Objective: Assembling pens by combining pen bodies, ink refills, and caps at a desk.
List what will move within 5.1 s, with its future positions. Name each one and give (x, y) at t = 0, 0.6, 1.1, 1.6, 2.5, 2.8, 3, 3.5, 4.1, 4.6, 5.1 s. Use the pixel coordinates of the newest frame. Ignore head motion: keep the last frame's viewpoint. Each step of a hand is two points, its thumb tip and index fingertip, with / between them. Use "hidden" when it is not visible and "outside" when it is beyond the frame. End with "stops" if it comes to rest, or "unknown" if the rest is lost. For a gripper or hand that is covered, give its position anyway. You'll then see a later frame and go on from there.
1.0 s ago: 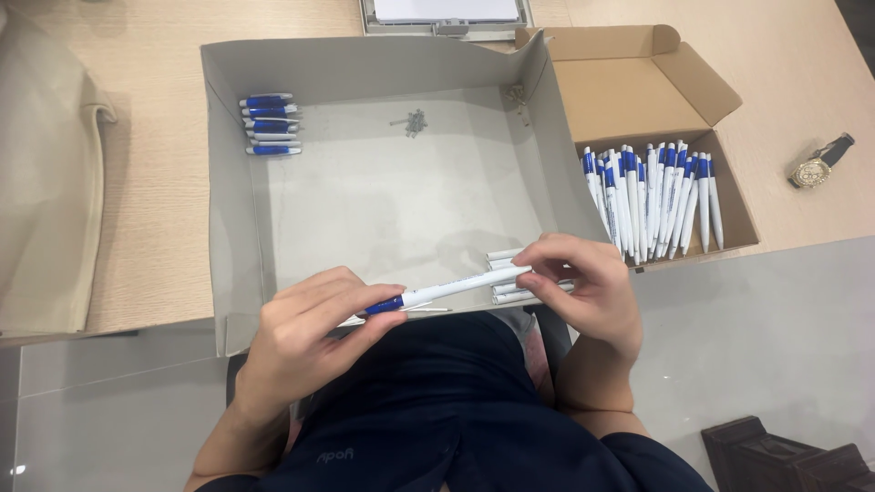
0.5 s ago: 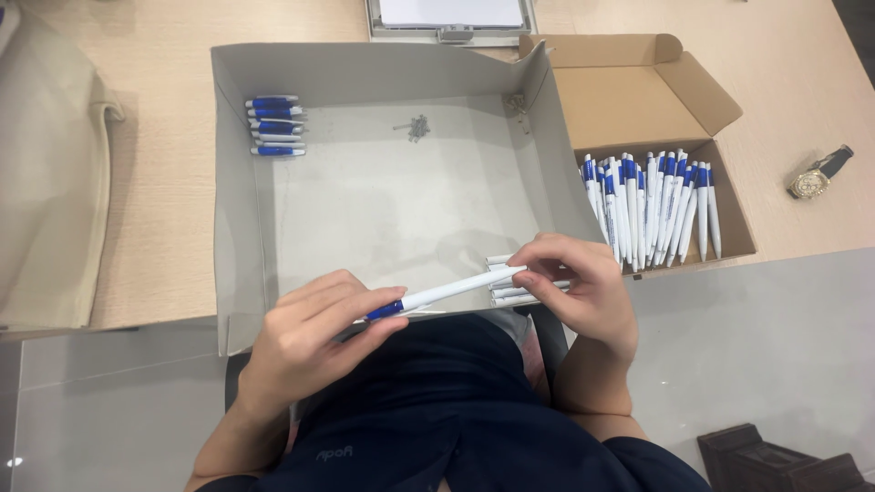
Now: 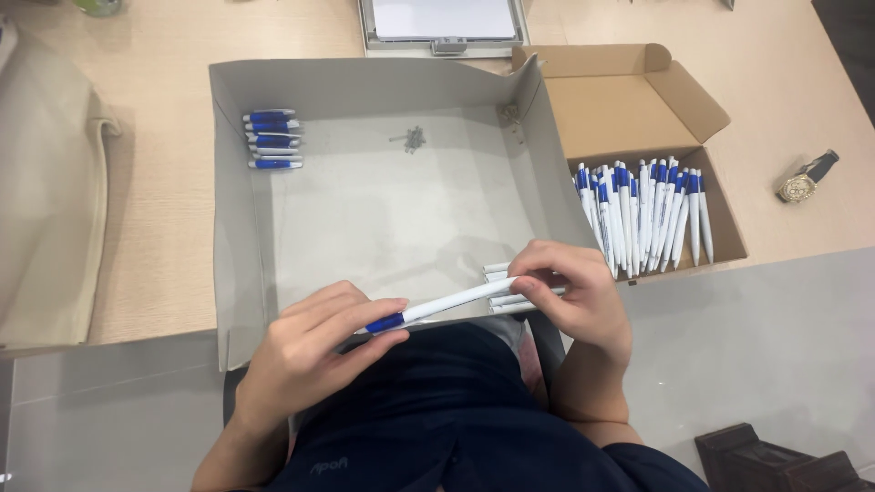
right hand: (514, 277)/(514, 282) (525, 278)/(530, 305) (513, 295)/(515, 262) (512, 280)/(509, 273) (515, 278)/(510, 284) (521, 277)/(514, 292) (519, 276)/(515, 299) (521, 280)/(506, 292) (507, 285)/(505, 291) (503, 287)/(497, 295) (503, 287)/(497, 294)

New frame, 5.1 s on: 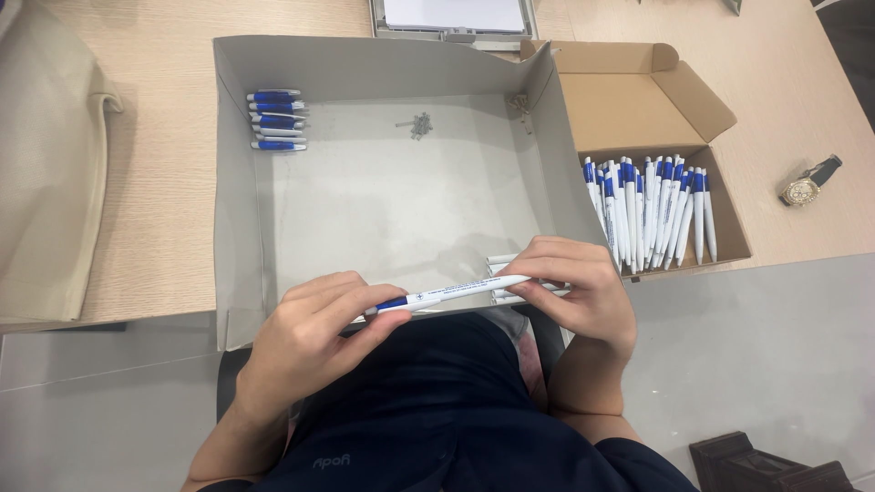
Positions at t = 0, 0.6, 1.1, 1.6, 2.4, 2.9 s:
left hand: (400, 312)/(404, 300) (400, 312)/(403, 302) (403, 312)/(405, 298) (401, 305)/(411, 286) stops
right hand: (506, 279)/(500, 286) (502, 279)/(496, 290) (504, 280)/(497, 288) (499, 285)/(491, 281) (505, 279)/(493, 274) (481, 304)/(467, 287)

